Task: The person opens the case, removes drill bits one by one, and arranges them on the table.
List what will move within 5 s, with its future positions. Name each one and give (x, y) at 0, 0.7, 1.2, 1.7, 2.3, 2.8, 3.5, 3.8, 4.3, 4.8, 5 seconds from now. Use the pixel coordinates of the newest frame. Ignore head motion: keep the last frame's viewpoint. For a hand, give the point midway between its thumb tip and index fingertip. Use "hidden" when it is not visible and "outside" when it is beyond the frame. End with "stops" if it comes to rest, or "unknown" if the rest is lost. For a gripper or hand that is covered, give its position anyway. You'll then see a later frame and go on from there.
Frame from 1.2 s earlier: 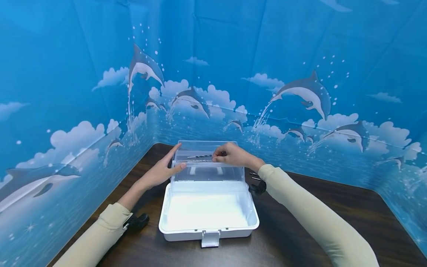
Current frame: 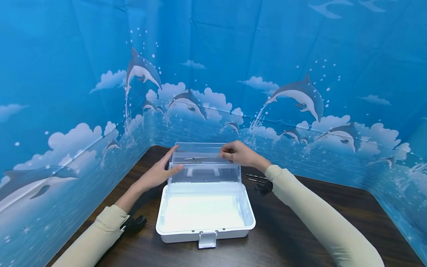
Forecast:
silver drill bit: (209, 157) (231, 152) (262, 164) (262, 177) (259, 179) stops
right hand: (215, 157) (240, 154) (270, 167) (269, 179) (266, 183) (266, 182) (266, 182) (268, 173) (255, 154) (239, 149) (231, 149)

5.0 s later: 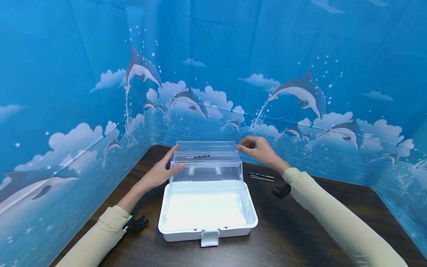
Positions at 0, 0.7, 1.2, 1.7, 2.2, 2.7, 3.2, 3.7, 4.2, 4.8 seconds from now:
black and silver drill bit: (198, 156) (198, 156) (198, 156) (197, 156) (198, 157) (200, 157) (200, 158) (204, 155) (213, 155) (231, 155)
right hand: (232, 148) (209, 153) (200, 156) (200, 158) (202, 158) (204, 160) (204, 159) (208, 156) (218, 155) (237, 156)

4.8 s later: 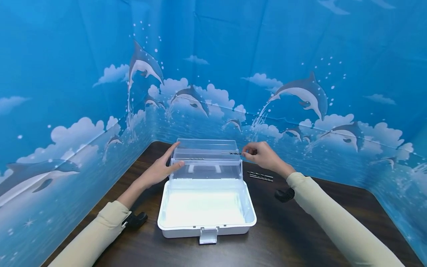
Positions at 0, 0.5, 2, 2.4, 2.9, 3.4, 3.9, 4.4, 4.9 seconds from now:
black and silver drill bit: (232, 154) (248, 153) (259, 177) stops
right hand: (237, 155) (252, 158) (264, 183) (264, 181) (259, 169) (232, 150) (207, 151) (197, 158) (195, 158)

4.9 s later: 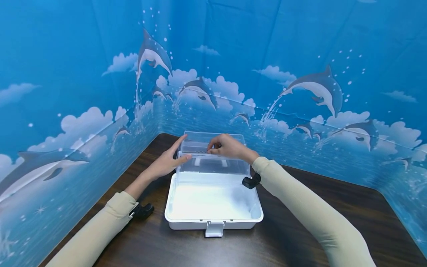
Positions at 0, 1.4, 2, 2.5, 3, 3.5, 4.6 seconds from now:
thin silver drill bit: (200, 153) (208, 148) (233, 143) (260, 146) (267, 171) stops
right hand: (203, 153) (213, 148) (240, 145) (267, 151) (274, 176) stops

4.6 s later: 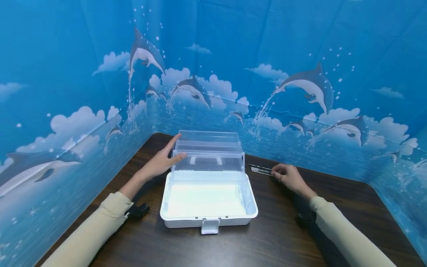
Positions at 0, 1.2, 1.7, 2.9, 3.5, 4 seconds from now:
dark twist drill bit: hidden hidden (198, 152) (211, 142) (256, 147) (262, 170)
right hand: (267, 173) (207, 149) (202, 152) (218, 143) (262, 151) (268, 174)

